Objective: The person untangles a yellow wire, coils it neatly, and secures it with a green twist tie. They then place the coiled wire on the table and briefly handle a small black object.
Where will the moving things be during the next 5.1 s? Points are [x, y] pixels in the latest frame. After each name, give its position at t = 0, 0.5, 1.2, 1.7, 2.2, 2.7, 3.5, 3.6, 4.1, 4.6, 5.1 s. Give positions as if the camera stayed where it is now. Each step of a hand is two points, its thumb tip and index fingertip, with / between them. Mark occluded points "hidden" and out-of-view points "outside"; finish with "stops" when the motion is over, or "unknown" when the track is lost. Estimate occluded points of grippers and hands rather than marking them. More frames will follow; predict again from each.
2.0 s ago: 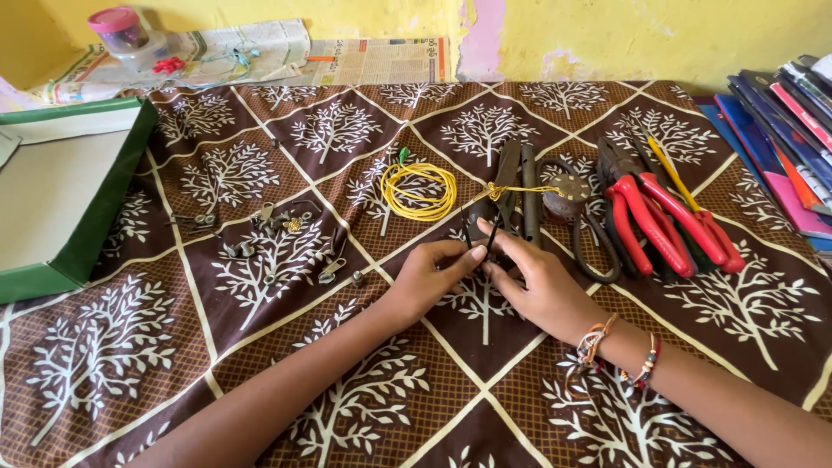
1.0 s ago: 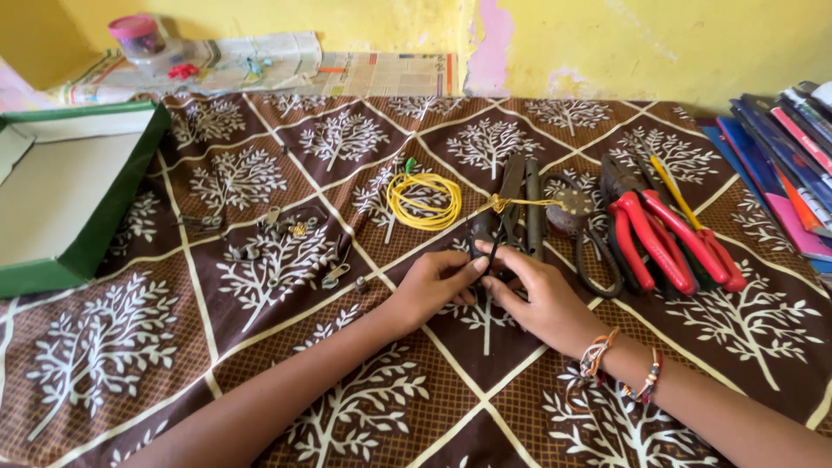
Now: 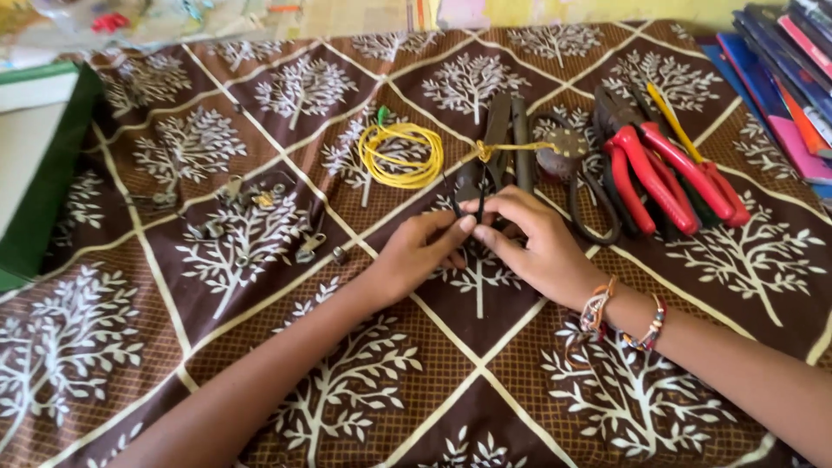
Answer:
thin black tie: [480, 211] [477, 213] [482, 210] [484, 204] [489, 197] [488, 199] [444, 203] [444, 203] [432, 206] [446, 213] [440, 213]
left hand: [470, 225]/[466, 243] [468, 231]/[464, 247] [473, 234]/[465, 244] [474, 231]/[463, 246] [480, 224]/[476, 235] [469, 210]/[475, 226] [437, 190]/[445, 220] [434, 189]/[443, 222] [428, 187]/[436, 225] [445, 193]/[449, 238] [424, 180]/[460, 219]
right hand: [475, 235]/[473, 216] [470, 236]/[465, 217] [483, 218]/[482, 199] [490, 217]/[482, 206] [491, 203]/[483, 195] [497, 195]/[488, 193] [478, 234]/[457, 203] [476, 229]/[460, 192] [474, 229]/[463, 179] [480, 214]/[480, 199] [480, 222]/[479, 205]

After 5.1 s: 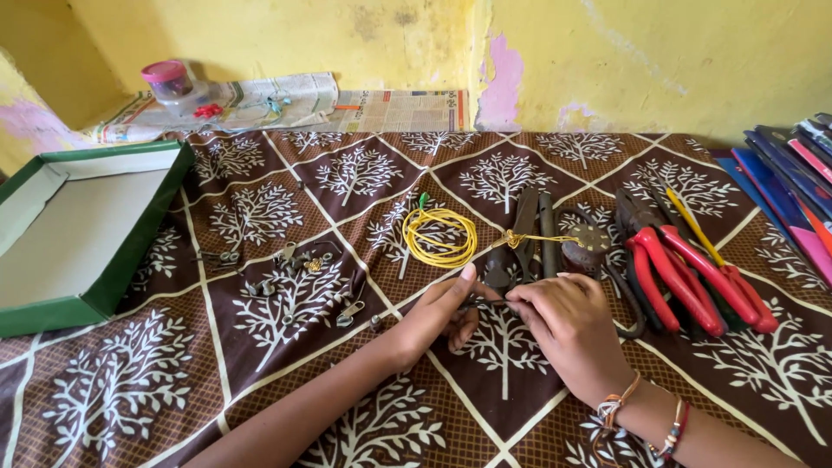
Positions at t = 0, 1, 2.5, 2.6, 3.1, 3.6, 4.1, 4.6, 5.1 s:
thin black tie: [478, 298] [469, 277] [497, 304] [500, 305] [495, 281] [484, 281] [486, 280] [481, 282] [481, 286]
left hand: [467, 266]/[495, 305] [478, 284]/[498, 318] [482, 290]/[500, 320] [488, 294]/[489, 328] [493, 298]/[497, 327] [482, 292]/[490, 290] [497, 310]/[502, 297] [495, 298]/[498, 316] [493, 301]/[495, 318]
right hand: [516, 311]/[516, 295] [528, 301]/[525, 287] [524, 303]/[521, 285] [514, 313]/[510, 294] [507, 328]/[502, 289] [519, 323]/[497, 278] [518, 326]/[501, 281] stops

